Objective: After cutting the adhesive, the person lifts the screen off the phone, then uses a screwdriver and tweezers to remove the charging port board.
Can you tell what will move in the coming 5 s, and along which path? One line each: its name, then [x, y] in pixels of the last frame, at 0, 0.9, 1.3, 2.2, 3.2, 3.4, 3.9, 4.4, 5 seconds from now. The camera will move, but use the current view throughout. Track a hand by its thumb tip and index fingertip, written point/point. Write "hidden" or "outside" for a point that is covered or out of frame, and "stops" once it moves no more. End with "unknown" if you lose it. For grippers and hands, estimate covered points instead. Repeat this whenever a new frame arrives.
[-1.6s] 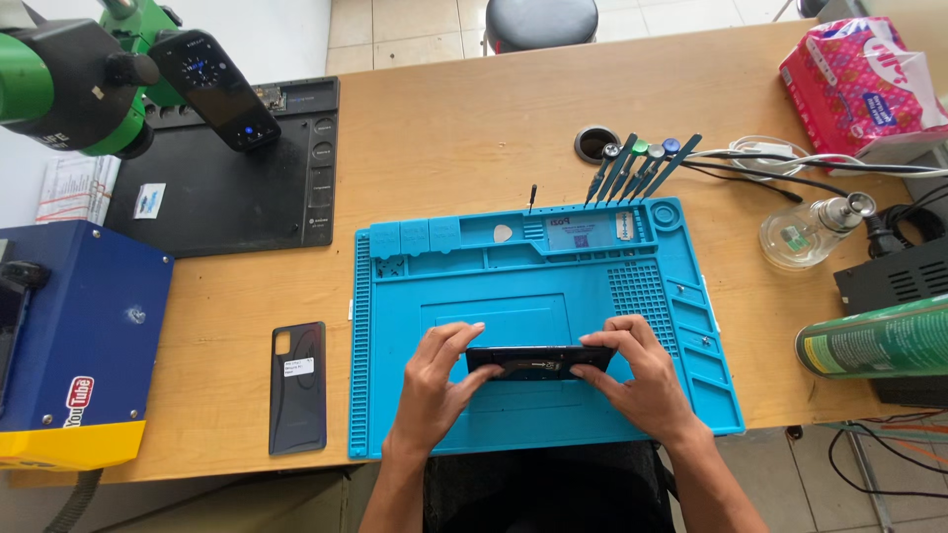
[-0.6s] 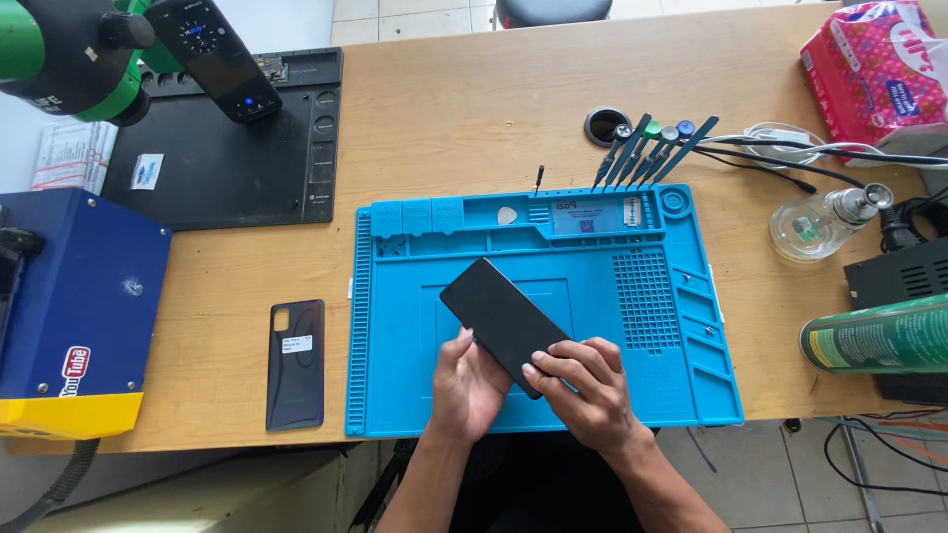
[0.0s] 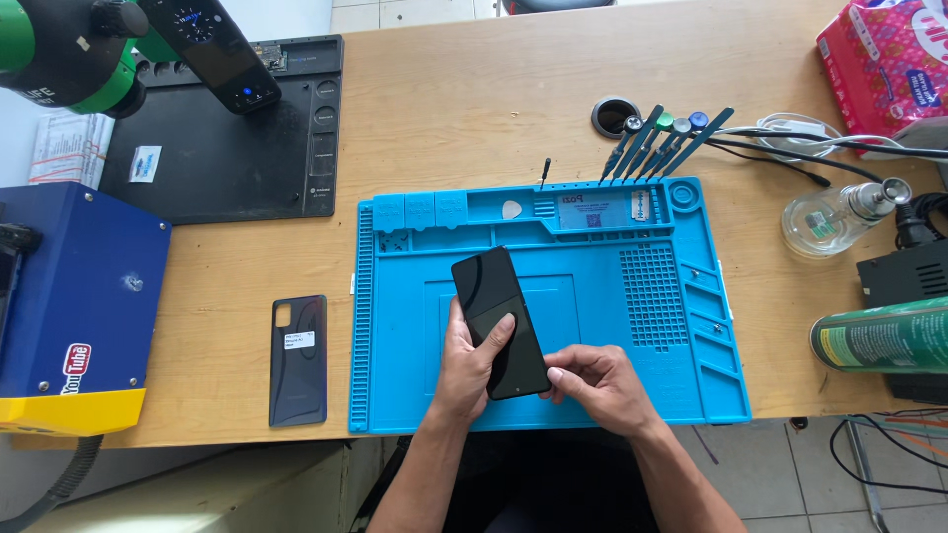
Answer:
black smartphone (screen assembly): [499, 321] [502, 258] [504, 260] [506, 265] [506, 267] [510, 270] [520, 279] stops
left hand: [510, 323]/[483, 284] [512, 257]/[498, 227] [515, 257]/[503, 230] [522, 261]/[508, 230] [522, 266]/[504, 230] [527, 271]/[506, 232] [539, 277]/[522, 239] stops
right hand: [550, 383]/[537, 374] [544, 321]/[529, 317] [542, 322]/[529, 319] [541, 320]/[531, 327] [544, 318]/[535, 319] [545, 315]/[537, 316] [552, 291]/[550, 271] [556, 285]/[557, 269] [561, 282]/[558, 265]

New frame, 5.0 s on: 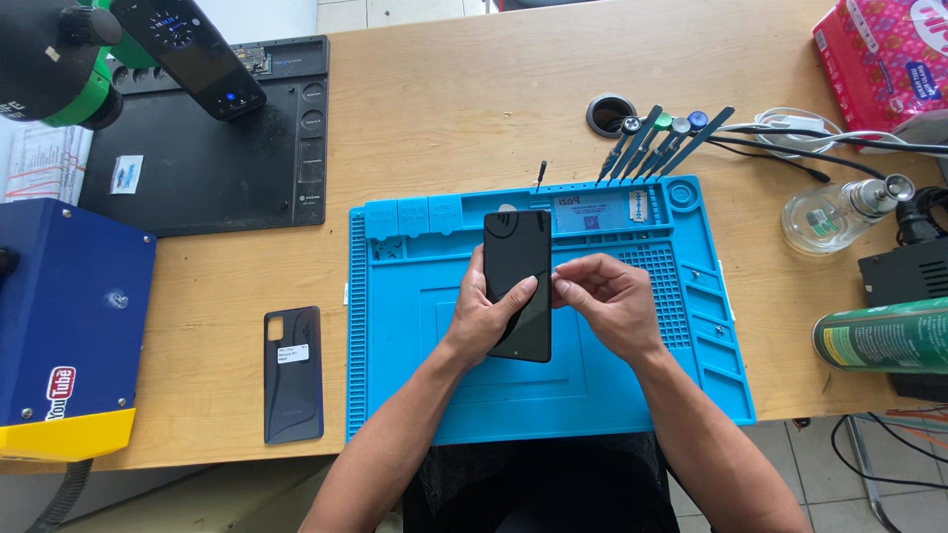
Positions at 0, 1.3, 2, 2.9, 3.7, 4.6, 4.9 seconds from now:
black smartphone (screen assembly): [517, 284] [518, 288] [516, 285] [520, 292] [529, 318] [512, 318] [514, 244]
left hand: [538, 283]/[521, 245] [531, 285]/[526, 256] [530, 283]/[520, 252] [538, 291]/[524, 253] [549, 329]/[547, 282] [515, 317]/[524, 267] [403, 247]/[461, 211]
right hand: [559, 291]/[556, 274] [555, 293]/[551, 282] [554, 300]/[553, 273] [557, 310]/[555, 258] [588, 286]/[583, 256] [585, 293]/[574, 244] [595, 289]/[596, 221]

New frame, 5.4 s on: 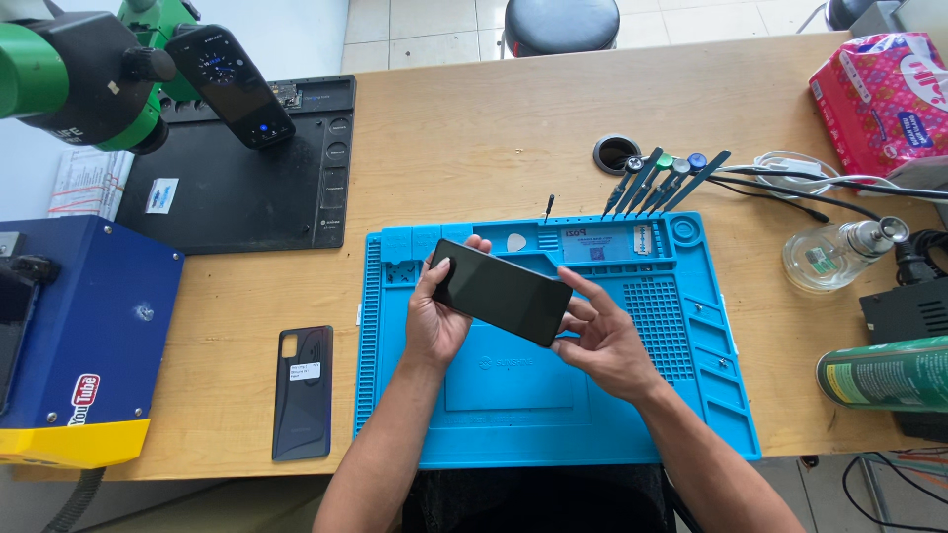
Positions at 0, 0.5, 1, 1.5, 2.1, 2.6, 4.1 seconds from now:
left hand: [450, 271]/[448, 251] [488, 276]/[480, 257] [489, 279]/[480, 261] [498, 279]/[491, 263] [487, 275]/[478, 269] [492, 273]/[483, 271] [520, 288]/[502, 272]
right hand: [555, 358]/[565, 273] [547, 347]/[556, 276] [549, 345]/[555, 280] [564, 332]/[559, 286] [557, 335]/[546, 302] [553, 344]/[539, 321] [545, 359]/[540, 330]

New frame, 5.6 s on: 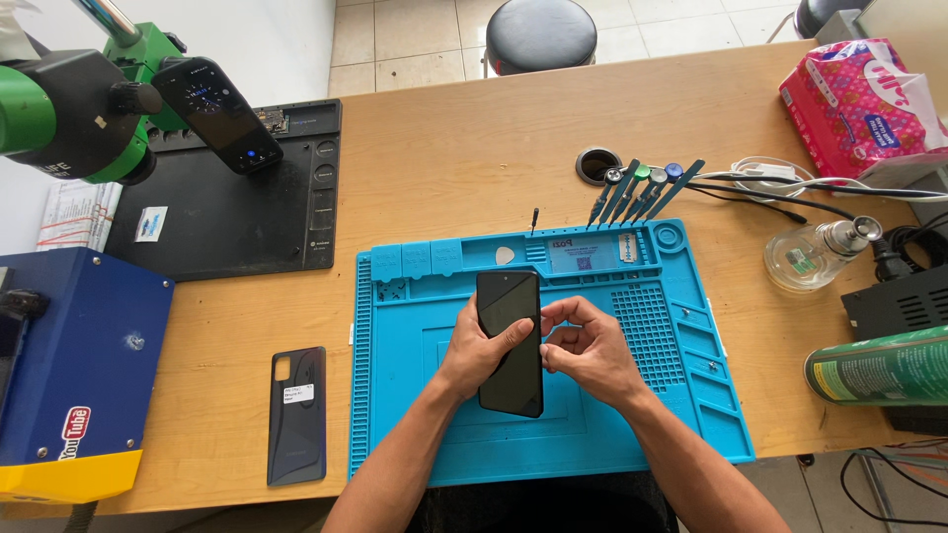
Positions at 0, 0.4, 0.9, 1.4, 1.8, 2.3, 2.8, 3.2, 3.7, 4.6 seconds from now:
black smartphone (screen assembly): [510, 342] [514, 353] [516, 358] stops
left hand: [535, 330]/[518, 305] [543, 343]/[530, 310] [548, 353]/[536, 318] [547, 352]/[537, 314] [546, 355]/[538, 323] [549, 356]/[543, 326] [550, 355]/[543, 322] [546, 347]/[540, 324] [546, 348]/[538, 317] [555, 363]/[541, 332]
right hand: [544, 362]/[541, 321] [550, 357]/[553, 290] [558, 345]/[554, 296] [559, 341]/[557, 286] [561, 340]/[554, 294] [560, 339]/[555, 294] [561, 341]/[557, 297] [558, 344]/[554, 288] [558, 345]/[553, 294] [568, 338]/[558, 309]

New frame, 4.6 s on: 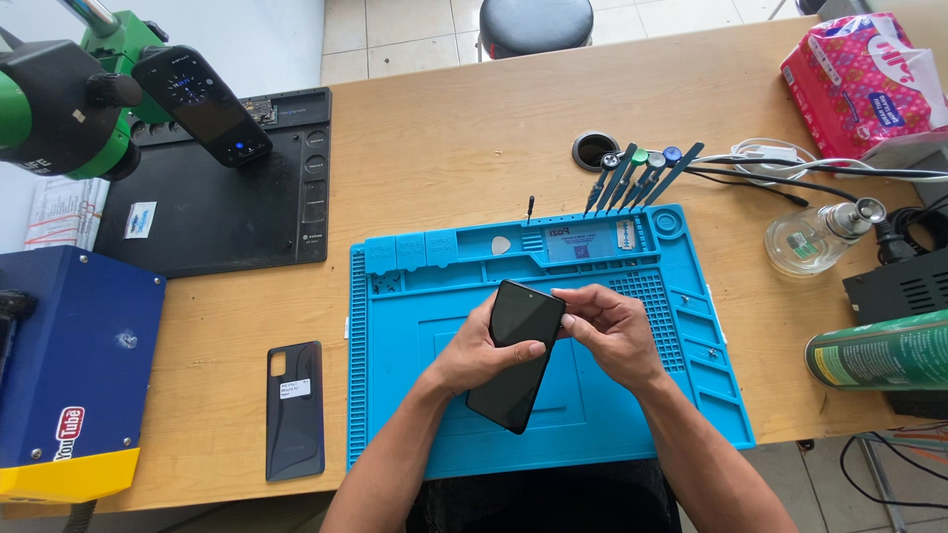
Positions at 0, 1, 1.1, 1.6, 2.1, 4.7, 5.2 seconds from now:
black smartphone (screen assembly): [515, 355] [512, 364] [509, 366] [512, 286] [489, 282] [502, 319] [498, 334]
left hand: [552, 354]/[537, 323] [548, 365]/[542, 324] [537, 354]/[535, 319] [419, 279]/[471, 264] [455, 284]/[461, 259] unknown
right hand: [565, 328]/[555, 299] [567, 322]/[558, 314] [570, 323]/[562, 312] [591, 310]/[585, 262] [553, 343]/[557, 269] [530, 365]/[533, 310] [532, 355]/[533, 321]

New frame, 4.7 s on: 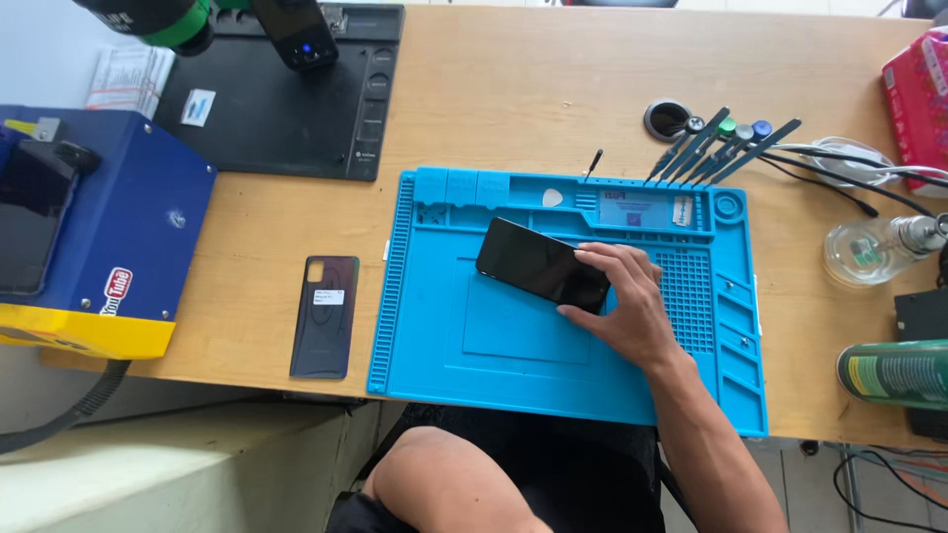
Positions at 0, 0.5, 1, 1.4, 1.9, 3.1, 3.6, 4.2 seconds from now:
black smartphone (screen assembly): [544, 266] [538, 279] [539, 283] [537, 290] [534, 314] [537, 333] stops
right hand: [563, 316]/[579, 261] [569, 306]/[578, 271] [570, 309]/[582, 274] [567, 314]/[570, 290] [573, 352]/[563, 326] [581, 390]/[576, 330] [572, 342]/[571, 319] [573, 337]/[567, 330]

